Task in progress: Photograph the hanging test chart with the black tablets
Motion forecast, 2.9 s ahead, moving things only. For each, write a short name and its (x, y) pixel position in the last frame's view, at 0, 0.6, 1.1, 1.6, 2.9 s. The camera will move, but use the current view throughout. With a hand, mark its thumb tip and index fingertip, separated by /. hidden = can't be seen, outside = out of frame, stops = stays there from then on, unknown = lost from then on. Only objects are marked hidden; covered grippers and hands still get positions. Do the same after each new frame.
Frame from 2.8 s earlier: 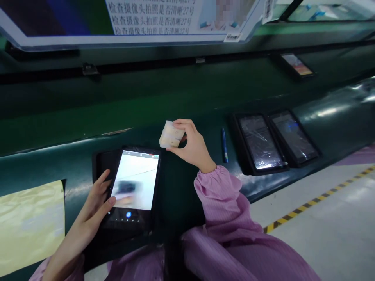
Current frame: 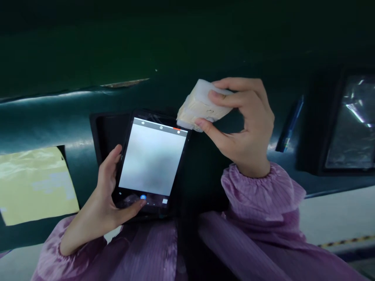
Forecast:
white taped foam block: (203, 105) (203, 106) (201, 105) (198, 105) (243, 82)
right hand: (199, 118)/(207, 100) (198, 117)/(207, 100) (200, 116)/(206, 101) (199, 117)/(203, 97) (244, 84)/(262, 61)

